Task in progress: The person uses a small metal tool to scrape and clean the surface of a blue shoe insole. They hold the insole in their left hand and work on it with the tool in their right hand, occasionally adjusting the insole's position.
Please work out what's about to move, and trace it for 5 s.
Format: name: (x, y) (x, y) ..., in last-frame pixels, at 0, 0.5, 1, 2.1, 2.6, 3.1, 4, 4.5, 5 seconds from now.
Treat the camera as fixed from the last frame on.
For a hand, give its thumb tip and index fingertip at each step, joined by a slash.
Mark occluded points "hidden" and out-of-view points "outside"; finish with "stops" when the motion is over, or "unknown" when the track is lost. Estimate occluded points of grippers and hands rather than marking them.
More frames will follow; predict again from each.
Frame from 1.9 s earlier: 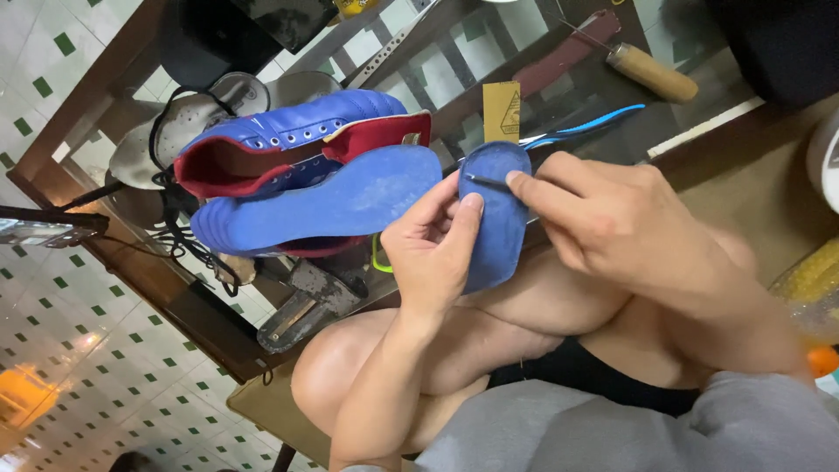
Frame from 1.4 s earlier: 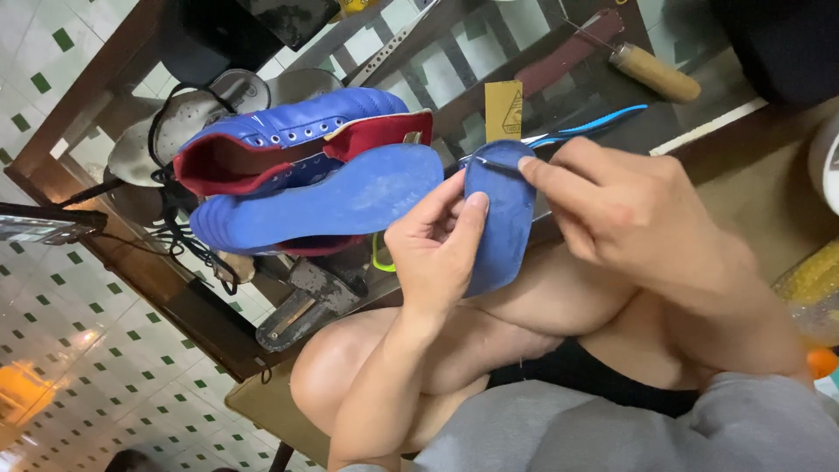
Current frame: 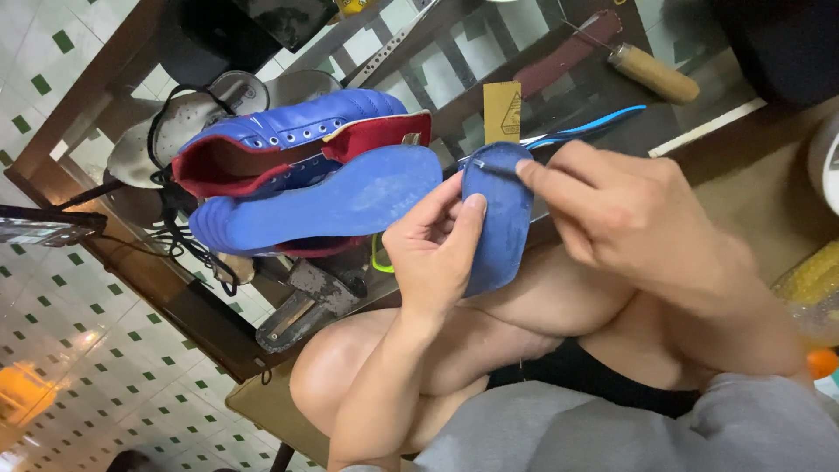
blue shoe insole: (498, 220) (500, 220) (497, 220) (498, 220) (501, 219) (502, 220) (524, 240) (524, 240) (517, 239)
metal scraping tool with wooden handle: (511, 172) (515, 166) (510, 175) (505, 185) (517, 176) (523, 158) (546, 166) (556, 166) (551, 175)
left hand: (477, 207)/(467, 172) (477, 207)/(470, 171) (475, 207)/(465, 172) (474, 208)/(467, 171) (476, 211)/(467, 174) (478, 208)/(468, 173) (507, 231)/(510, 198) (505, 224)/(508, 194) (499, 221)/(504, 190)
right hand: (558, 193)/(522, 165) (565, 189)/(529, 160) (563, 200)/(518, 166) (556, 198)/(519, 178) (570, 193)/(530, 168) (575, 178)/(536, 150) (518, 158)/(528, 169) (526, 199)/(518, 181) (509, 177)/(515, 181)

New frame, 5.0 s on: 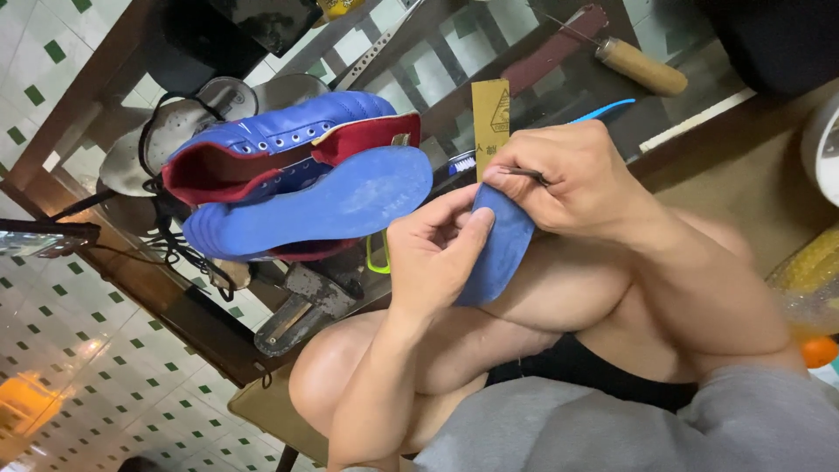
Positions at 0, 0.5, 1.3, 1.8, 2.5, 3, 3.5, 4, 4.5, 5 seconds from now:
blue shoe insole: (502, 239) (505, 236) (503, 238) (503, 237) (500, 238) (501, 237) (503, 239) (501, 241) (503, 242) (484, 231)
metal scraping tool with wooden handle: (532, 174) (522, 157) (531, 173) (573, 117) (527, 165) (536, 164) (535, 153) (560, 126) (556, 134) (556, 137)
left hand: (484, 221)/(488, 190) (490, 217)/(491, 191) (483, 215)/(486, 191) (486, 219)/(489, 192) (482, 211)/(483, 188) (481, 221)/(485, 192) (483, 217)/(486, 191) (482, 218)/(484, 193) (484, 214)/(484, 191) (462, 207)/(460, 181)
right hand: (491, 177)/(497, 181) (486, 133)/(527, 176) (485, 156)/(510, 191) (528, 129)/(503, 122) (484, 151)/(506, 182) (494, 210)/(484, 173) (504, 160)/(480, 152) (516, 164)/(494, 145) (527, 152)/(497, 143) (522, 184)/(509, 172)

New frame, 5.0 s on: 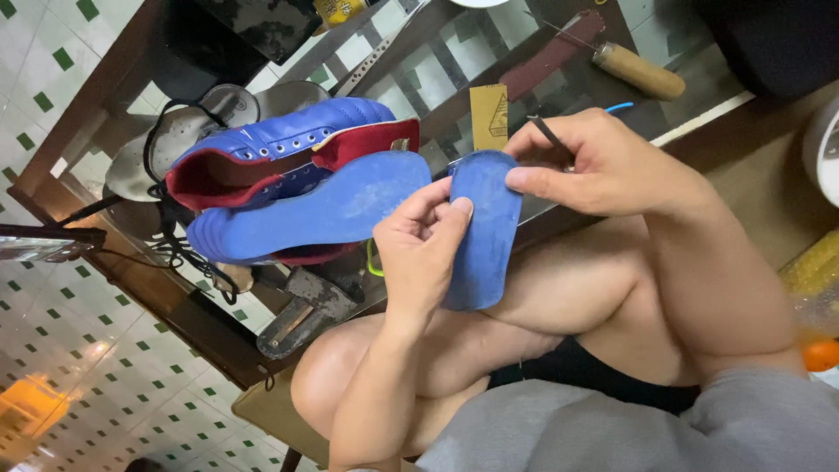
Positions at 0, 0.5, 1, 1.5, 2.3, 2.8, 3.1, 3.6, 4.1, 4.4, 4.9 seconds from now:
blue shoe insole: (484, 232) (487, 234) (496, 250) (486, 259) (478, 259) (474, 259) (475, 258) (483, 261) (479, 259) (479, 256) (494, 232)
metal scraping tool with wooden handle: (554, 140) (537, 146) (531, 142) (539, 172) (517, 175) (505, 181) (515, 178) (507, 176) (517, 178) (511, 177) (545, 113)
left hand: (462, 209)/(460, 183) (467, 207)/(465, 185) (488, 214)/(491, 195) (472, 218)/(475, 190) (467, 222)/(466, 185) (463, 220)/(464, 188) (460, 219)/(459, 185) (470, 223)/(474, 189) (469, 222)/(470, 189) (464, 220)/(469, 188) (475, 210)/(446, 166)
right hand: (521, 186)/(509, 174) (499, 160)/(500, 179) (488, 138)/(506, 182) (559, 176)/(563, 171) (536, 177)/(539, 176) (523, 179)/(529, 184) (531, 174)/(540, 181) (521, 176)/(526, 178) (534, 174)/(544, 182) (524, 177)/(525, 180) (557, 112)/(558, 109)

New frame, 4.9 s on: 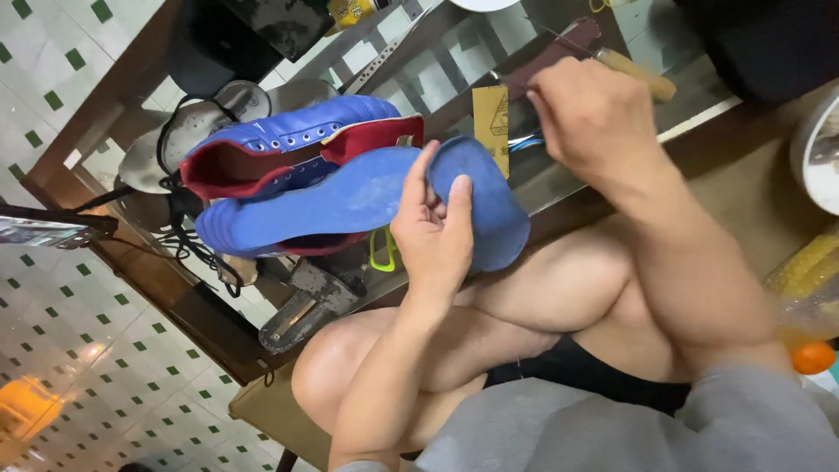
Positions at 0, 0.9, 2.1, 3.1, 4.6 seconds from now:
blue shoe insole: (485, 207) (510, 231) (460, 329) (461, 330) (473, 304)
metal scraping tool with wooden handle: (527, 89) (544, 148) stops
left hand: (465, 187)/(435, 146) (489, 183)/(464, 133) (440, 261)/(475, 224) (430, 256)/(481, 216) (402, 208)/(496, 208)
right hand: (538, 88)/(538, 85) (494, 155)/(496, 151) (590, 101)/(601, 84) (584, 76)/(594, 59) (491, 215)/(460, 216)

